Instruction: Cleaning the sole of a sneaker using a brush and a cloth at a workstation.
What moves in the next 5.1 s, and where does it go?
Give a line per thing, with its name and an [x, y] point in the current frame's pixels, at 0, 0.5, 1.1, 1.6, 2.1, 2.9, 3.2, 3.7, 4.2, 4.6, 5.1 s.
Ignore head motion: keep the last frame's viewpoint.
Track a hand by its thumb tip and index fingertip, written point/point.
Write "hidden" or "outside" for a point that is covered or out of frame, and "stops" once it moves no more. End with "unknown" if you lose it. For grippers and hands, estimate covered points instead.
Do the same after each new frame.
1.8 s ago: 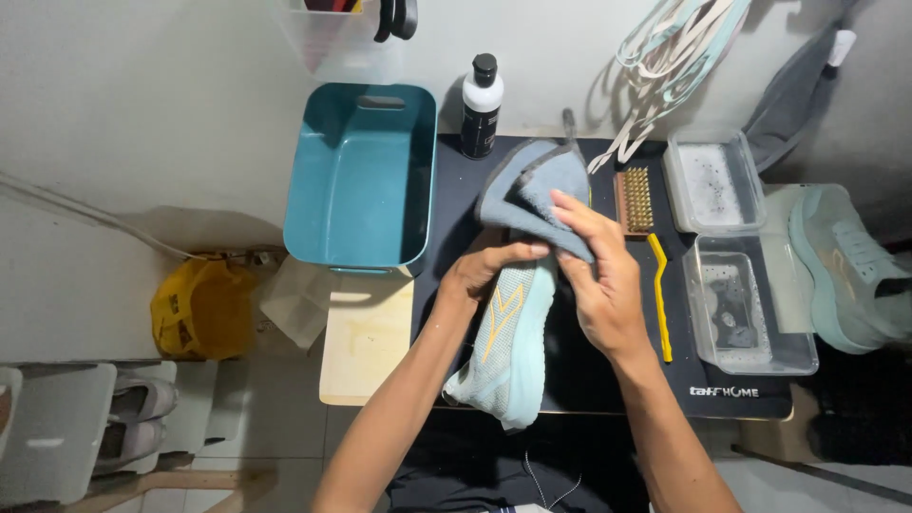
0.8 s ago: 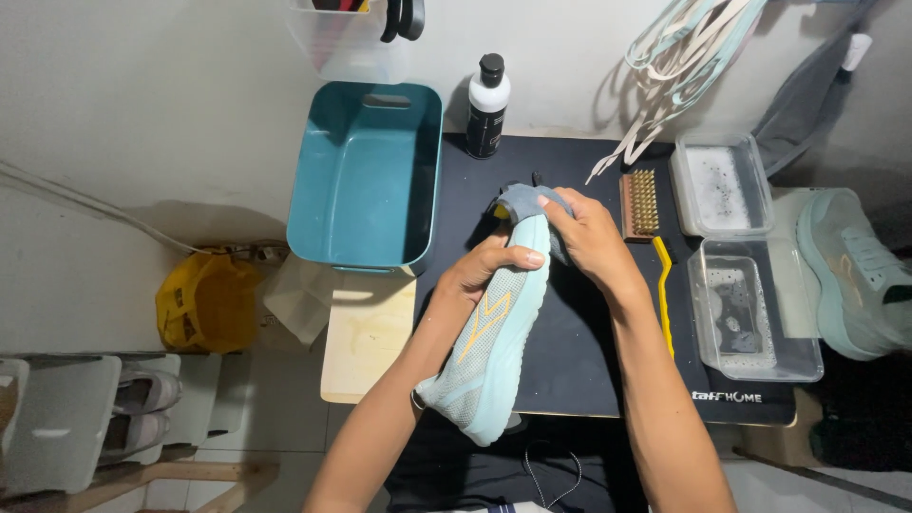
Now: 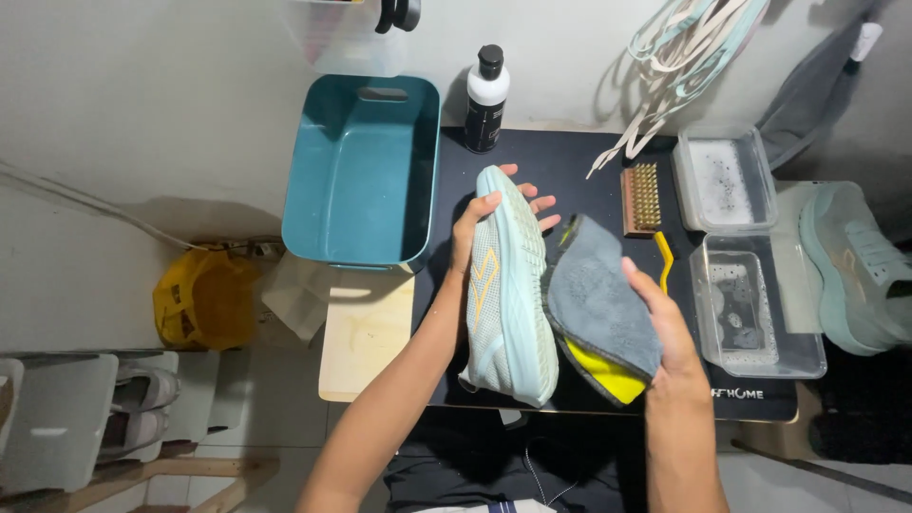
mint green sneaker: [509, 288] [543, 269] [550, 293] [526, 269] [531, 262] [540, 224] [535, 250] [535, 262] [533, 274] [533, 225] [526, 252]
gray and yellow microfiber cloth: [598, 306] [611, 335] [607, 352] [681, 347] [632, 201] [555, 268] [550, 312] [644, 296] [570, 162] [543, 278] [543, 369]
left hand: [498, 192]/[514, 167] [528, 185]/[544, 171] [567, 247]/[536, 192] [507, 222]/[521, 212] [537, 196]/[554, 195] [540, 184]/[538, 188] [520, 189]/[539, 198] [526, 186]/[558, 203] [544, 182]/[542, 195] [515, 180]/[526, 191] [505, 178]/[535, 189]
right hand: [619, 262]/[596, 266] [620, 299]/[601, 292] [606, 304]/[581, 281] [712, 321]/[697, 308] [644, 196]/[663, 161] [557, 327]/[515, 293] [563, 370]/[517, 342] [700, 269]/[684, 249] [582, 185]/[571, 145] [528, 342]/[503, 316] [561, 411]/[529, 390]

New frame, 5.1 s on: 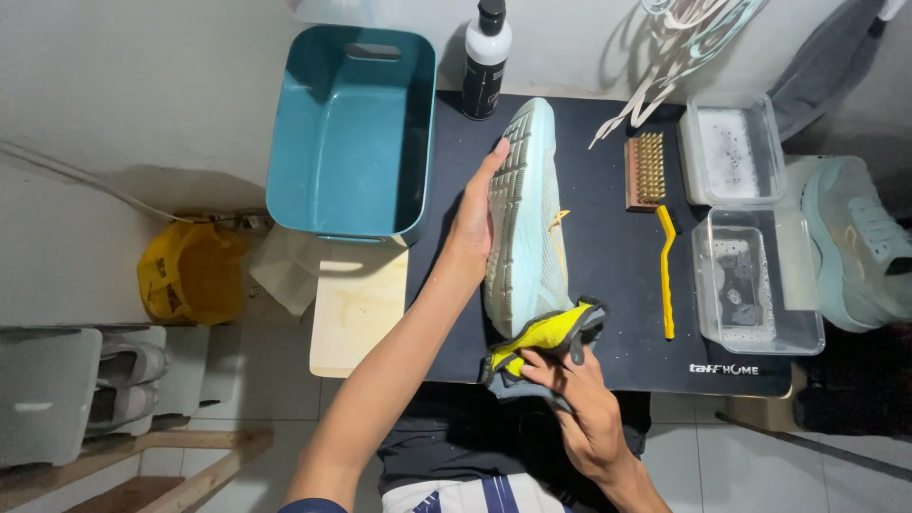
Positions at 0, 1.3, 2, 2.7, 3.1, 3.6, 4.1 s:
mint green sneaker: [526, 225] [523, 215] [496, 226] [557, 228] [522, 256] [543, 264] [554, 282]
gray and yellow microfiber cloth: [542, 346] [678, 351] [573, 121] stops
wooden scrub brush: [646, 171] [646, 171] [648, 168] [650, 165] [691, 196] [786, 281] [761, 264]
left hand: [506, 145]/[537, 158] [491, 152]/[492, 158] [470, 141]/[491, 138] [510, 144]/[519, 130] [524, 158]/[548, 162] [544, 166]/[593, 181] [547, 172]/[585, 187]
right hand: [558, 388]/[526, 367] [740, 368]/[727, 327] [613, 145]/[654, 106] [634, 191]/[686, 137] [692, 198]/[787, 170] [800, 270]/[811, 229] [755, 276]/[779, 241]

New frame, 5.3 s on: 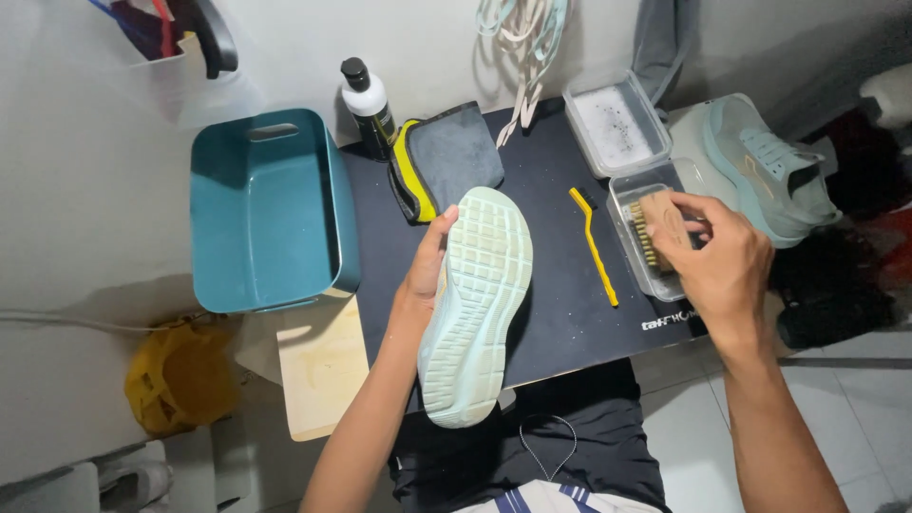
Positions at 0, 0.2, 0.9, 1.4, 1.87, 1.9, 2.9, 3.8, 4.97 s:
mint green sneaker: [475, 306] [477, 311] [479, 312] [462, 306] [459, 300] [460, 308] [466, 309] [459, 306] [456, 318]
wooden scrub brush: [657, 231] [664, 237] [512, 209] [491, 195] [477, 224] [487, 208] [493, 195] [478, 283] [453, 308]
left hand: [458, 209]/[492, 229] [470, 215]/[504, 235] [476, 215]/[515, 231] [465, 197]/[507, 217] [470, 199]/[514, 221] [473, 203]/[514, 225] [476, 198]/[513, 227] [459, 195]/[502, 217] [447, 194]/[491, 211]
right hand: [653, 229]/[674, 198] [667, 228]/[685, 198] [528, 223]/[520, 182] [510, 207]/[493, 179] [494, 236]/[476, 209] [503, 218]/[487, 187] [499, 203]/[488, 178] [482, 299]/[466, 281] [465, 302]/[436, 310]

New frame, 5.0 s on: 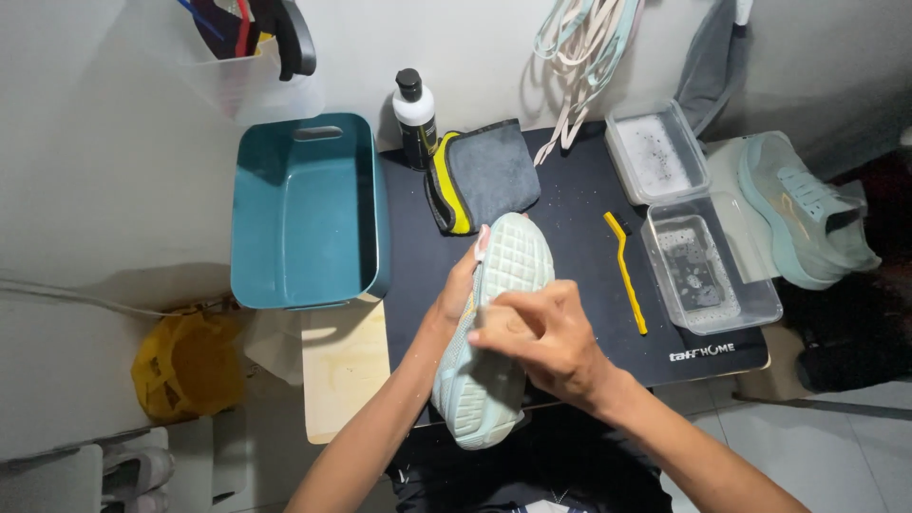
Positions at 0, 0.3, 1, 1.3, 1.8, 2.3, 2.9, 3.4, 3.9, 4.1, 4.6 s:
wooden scrub brush: [493, 325] [539, 212] [499, 272] [506, 257] [528, 239] [548, 231] [532, 226] [512, 293] [565, 200] [525, 217] [525, 201]
left hand: [491, 210]/[534, 230] [511, 272]/[526, 266] [493, 216]/[536, 235] [490, 230]/[526, 239] [498, 229]/[531, 234] [509, 245]/[539, 258] [520, 237]/[551, 251] [521, 220]/[562, 246] [534, 284]/[557, 251] [517, 258]/[528, 227] [505, 255]/[523, 241]
right hand: [506, 320]/[477, 325] [544, 209]/[533, 181] [505, 286]/[486, 266] [508, 268]/[490, 253] [532, 252]/[520, 235] [544, 237]/[540, 219] [533, 235]/[524, 219] [520, 297]/[497, 301] [576, 188]/[573, 147] [536, 221]/[527, 183] [532, 204]/[526, 173]

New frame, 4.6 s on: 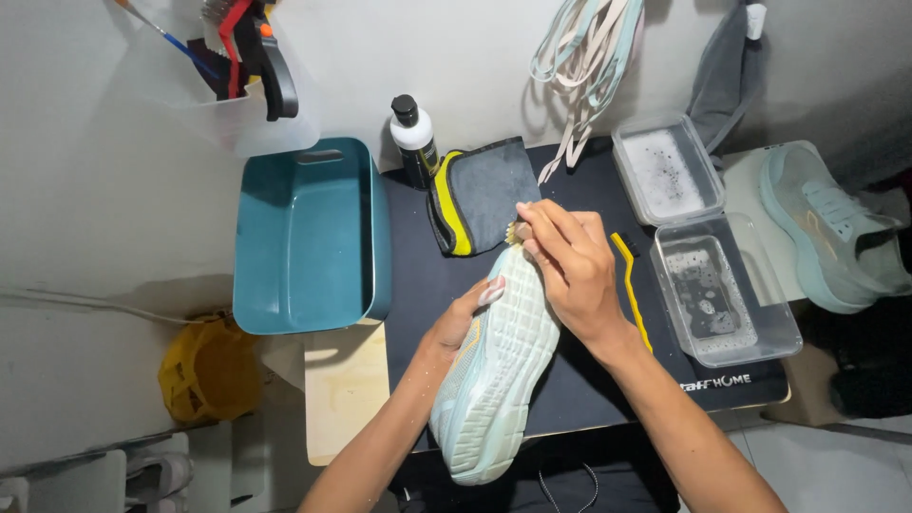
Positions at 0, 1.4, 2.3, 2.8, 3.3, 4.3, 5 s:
mint green sneaker: [497, 362] [488, 349] [487, 354] [502, 370] [508, 372] [567, 342] [576, 364]
wooden scrub brush: [520, 234] [540, 266] [470, 414] [558, 252] [549, 239] [604, 387] [627, 322]
left hand: [505, 282]/[526, 266] [488, 240]/[523, 248] [487, 249]/[521, 252] [522, 316]/[544, 266] [539, 324]/[550, 262] [634, 405]/[585, 278] [625, 404]/[591, 287]
right hand: [527, 237]/[521, 206] [526, 269]/[538, 235] [467, 431]/[460, 400] [566, 245]/[572, 200] [556, 234]/[557, 194] [633, 402]/[625, 349] [652, 358]/[648, 286]

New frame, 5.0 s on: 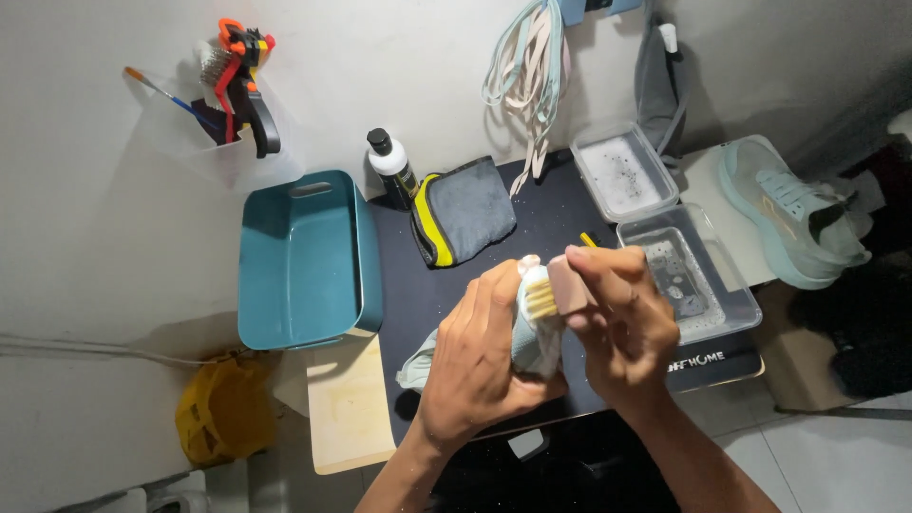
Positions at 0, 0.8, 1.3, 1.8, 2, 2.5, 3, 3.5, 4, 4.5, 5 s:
mint green sneaker: [524, 333] [472, 291] [478, 345] [472, 347] [472, 335] [460, 330] [466, 332] [471, 333] [475, 335] [467, 341] [474, 344]
wooden scrub brush: [557, 289] [527, 267] [504, 268] [495, 250] [485, 243] [481, 278] [474, 335] [457, 376] [432, 417] [471, 304] [466, 280]
left hand: [571, 364]/[529, 265] [520, 325]/[463, 208] [481, 254]/[488, 236] [481, 270]/[494, 244] [472, 261]/[484, 238] [455, 257]/[484, 255] [449, 262]/[470, 261] [453, 262]/[474, 263] [451, 270]/[473, 269] [461, 268]/[489, 273] [462, 265]/[481, 277]
right hand: [578, 316]/[573, 258] [536, 258]/[542, 216] [497, 280]/[516, 240] [488, 262]/[505, 222] [481, 255]/[493, 218] [475, 286]/[483, 251] [474, 344]/[468, 317] [457, 385]/[448, 358] [424, 427]/[414, 409] [466, 318]/[469, 281] [464, 282]/[454, 263]

